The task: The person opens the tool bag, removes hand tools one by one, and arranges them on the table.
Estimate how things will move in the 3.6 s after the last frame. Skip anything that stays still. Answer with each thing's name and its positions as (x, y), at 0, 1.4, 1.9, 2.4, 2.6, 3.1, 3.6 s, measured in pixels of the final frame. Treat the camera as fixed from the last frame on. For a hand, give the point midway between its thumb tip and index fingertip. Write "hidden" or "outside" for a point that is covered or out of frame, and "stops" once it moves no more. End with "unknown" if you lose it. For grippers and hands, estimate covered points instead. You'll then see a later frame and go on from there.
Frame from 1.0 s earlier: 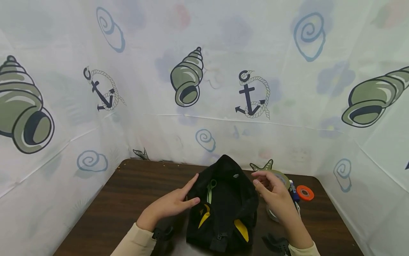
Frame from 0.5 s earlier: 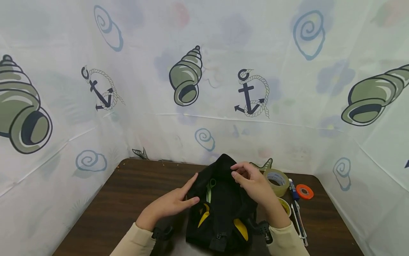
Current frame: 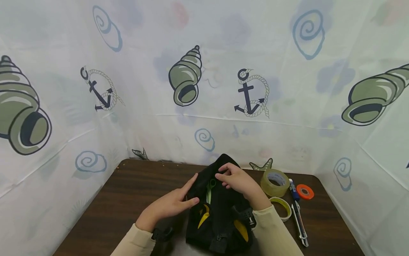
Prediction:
small light green scissors: (209, 192) (209, 192) (211, 192) (217, 192) (218, 190) (224, 186) (232, 183)
right hand: (212, 174) (207, 187) (212, 187) (213, 184) (212, 182) (215, 180) (226, 177)

